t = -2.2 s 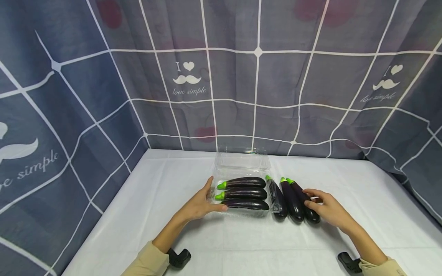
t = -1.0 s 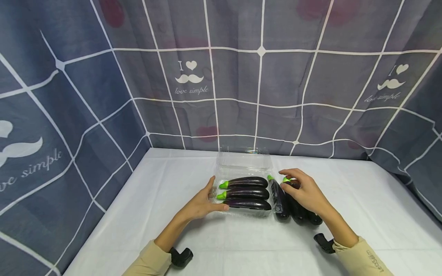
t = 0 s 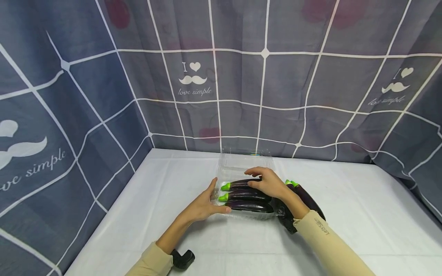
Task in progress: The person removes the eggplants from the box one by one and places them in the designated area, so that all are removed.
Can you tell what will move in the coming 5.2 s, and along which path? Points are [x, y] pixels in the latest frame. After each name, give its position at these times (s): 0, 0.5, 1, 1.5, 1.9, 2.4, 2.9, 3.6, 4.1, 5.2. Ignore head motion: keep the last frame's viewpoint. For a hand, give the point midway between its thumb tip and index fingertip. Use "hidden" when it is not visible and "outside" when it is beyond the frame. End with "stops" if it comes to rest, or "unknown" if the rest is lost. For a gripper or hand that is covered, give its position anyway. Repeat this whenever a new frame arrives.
dark purple eggplant with green stem: [246, 183] [246, 183] [246, 183] [246, 180] [250, 171] [254, 170] [256, 175] [256, 179] [261, 180] [321, 190]
right hand: [245, 179] [243, 183] [242, 184] [242, 179] [246, 170] [250, 166] [251, 172] [251, 176] [255, 179] [320, 184]

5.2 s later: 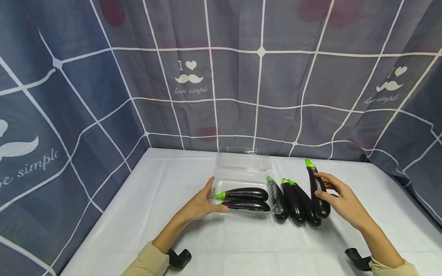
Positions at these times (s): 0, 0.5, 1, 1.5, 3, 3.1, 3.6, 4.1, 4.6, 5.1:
dark purple eggplant with green stem: [317, 189] [329, 196] [324, 201] [319, 204] stops
right hand: [316, 182] [329, 191] [322, 197] [321, 197] [323, 193] [322, 189] [296, 183] [268, 186] [249, 187] [238, 185]

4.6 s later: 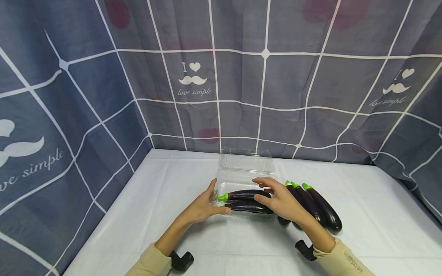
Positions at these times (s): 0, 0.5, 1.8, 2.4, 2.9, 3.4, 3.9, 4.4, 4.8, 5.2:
dark purple eggplant with green stem: [247, 195] [247, 195] [245, 190] [251, 178] [256, 175] [257, 176] [257, 175] [271, 175] [296, 186] [326, 195]
right hand: [252, 190] [241, 187] [243, 193] [246, 182] [252, 175] [253, 174] [254, 173] [267, 172] [293, 181] [323, 191]

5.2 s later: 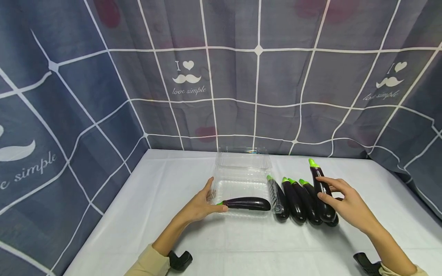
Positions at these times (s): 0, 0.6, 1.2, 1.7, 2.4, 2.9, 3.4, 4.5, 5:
dark purple eggplant with green stem: [322, 191] [339, 197] [339, 202] [337, 205] stops
right hand: [318, 187] [334, 194] [335, 198] [335, 202] [336, 201] [336, 201] [337, 198] [280, 184] [249, 189]

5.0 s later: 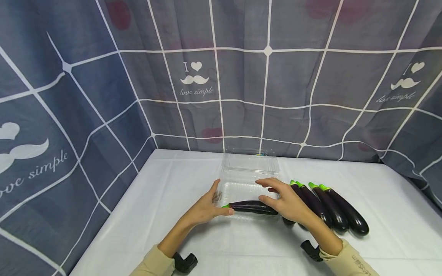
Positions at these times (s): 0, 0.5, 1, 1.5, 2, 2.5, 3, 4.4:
dark purple eggplant with green stem: [252, 206] [252, 206] [251, 205] [250, 200] [251, 194] [256, 188] [260, 186] [285, 180]
right hand: [256, 191] [246, 197] [245, 203] [246, 203] [247, 196] [251, 189] [254, 187] [279, 178]

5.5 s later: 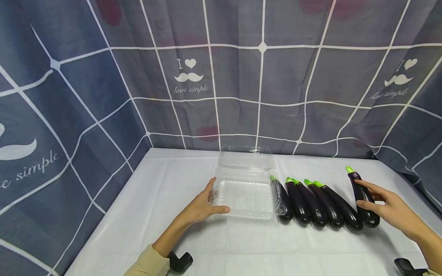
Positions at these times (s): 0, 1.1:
dark purple eggplant with green stem: [363, 198] [357, 206]
right hand: [357, 190] [357, 202]

